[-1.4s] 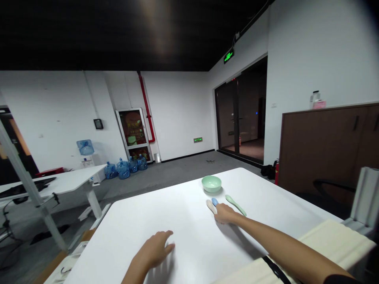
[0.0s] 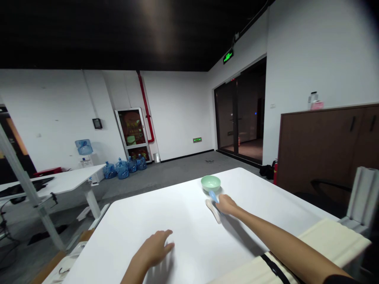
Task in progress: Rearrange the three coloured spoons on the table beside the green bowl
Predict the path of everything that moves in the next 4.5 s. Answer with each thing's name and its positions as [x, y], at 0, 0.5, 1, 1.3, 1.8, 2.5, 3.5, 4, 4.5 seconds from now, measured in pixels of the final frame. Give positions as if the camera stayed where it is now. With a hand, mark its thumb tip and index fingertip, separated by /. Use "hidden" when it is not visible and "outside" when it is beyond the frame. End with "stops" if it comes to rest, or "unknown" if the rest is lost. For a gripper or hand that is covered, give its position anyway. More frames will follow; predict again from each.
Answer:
blue spoon: [214, 198] [203, 205] [204, 209] [204, 209] [204, 210] stops
right hand: [218, 204]/[220, 206] [208, 211]/[209, 214] [208, 216]/[207, 210] [210, 217]/[207, 210] [206, 214]/[207, 208] [220, 194]/[221, 189] [214, 206]/[218, 206] [220, 213]/[220, 210] unknown

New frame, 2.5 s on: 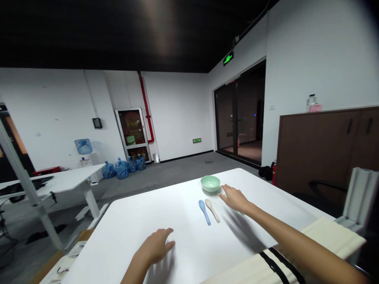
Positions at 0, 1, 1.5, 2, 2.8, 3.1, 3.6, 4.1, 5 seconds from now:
beige spoon: [212, 210] [211, 207] [216, 205] [217, 207] [218, 209] [218, 209] [217, 207] [215, 197] hidden
right hand: [220, 194]/[221, 189] [213, 206]/[218, 206] [219, 212]/[219, 209] unknown

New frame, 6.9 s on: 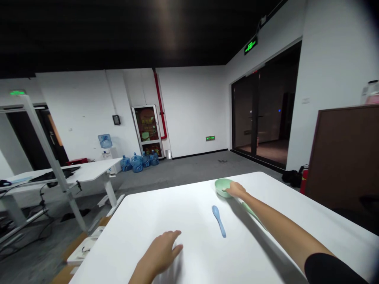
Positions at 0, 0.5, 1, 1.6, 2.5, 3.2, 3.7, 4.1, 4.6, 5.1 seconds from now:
beige spoon: [225, 190] [248, 184] [264, 209] [264, 210] [266, 211] [266, 211] [266, 211] [266, 211] [266, 211] [264, 210]
green spoon: [249, 210] [249, 210] [249, 210] [249, 210] [253, 211] [243, 214] [243, 215] [245, 219] stops
right hand: [225, 189]/[230, 188] [251, 191]/[255, 195] [271, 217]/[271, 216] [272, 219]/[271, 217] [258, 218]/[255, 208] [247, 221]/[253, 226] [245, 216]/[252, 222] [235, 202]/[236, 191] [230, 226]/[229, 206] [237, 204]/[237, 199]

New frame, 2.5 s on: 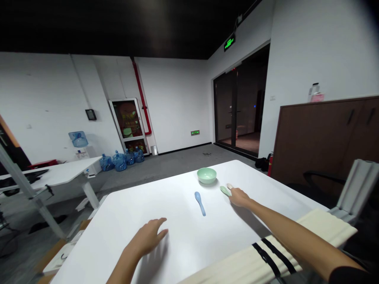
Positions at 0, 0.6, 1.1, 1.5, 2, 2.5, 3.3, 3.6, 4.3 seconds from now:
beige spoon: [230, 187] [230, 187] [230, 187] [230, 187] [230, 187] [232, 188] [233, 189] [227, 180] hidden
green spoon: [227, 192] [219, 196] [219, 197] [220, 199] stops
right hand: [231, 198]/[229, 190] [222, 201]/[227, 204] [220, 197]/[226, 201] [211, 186]/[212, 177] [207, 205]/[207, 190] [213, 188]/[213, 184] [239, 196]/[240, 194] [232, 185]/[234, 186] unknown

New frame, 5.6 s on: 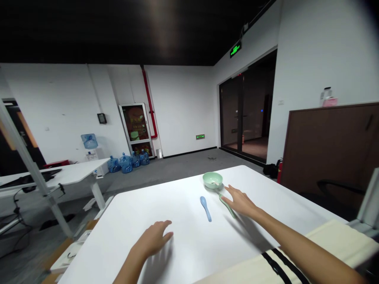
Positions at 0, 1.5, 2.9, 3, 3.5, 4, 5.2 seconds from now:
beige spoon: [216, 185] [206, 177] [199, 211] stops
blue spoon: [205, 207] [205, 207] [204, 207] [206, 205] [219, 191] [242, 195] [245, 197]
right hand: [223, 198]/[224, 187] [209, 183]/[213, 187] [202, 208]/[205, 207] unknown

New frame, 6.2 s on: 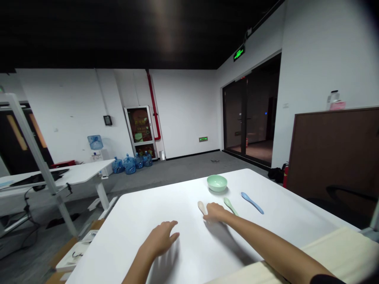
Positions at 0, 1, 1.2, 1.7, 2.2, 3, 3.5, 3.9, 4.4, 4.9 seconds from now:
beige spoon: hidden [218, 182] [219, 185] [219, 186] [219, 186] [219, 186] [217, 185] [217, 182] [224, 188] [224, 206]

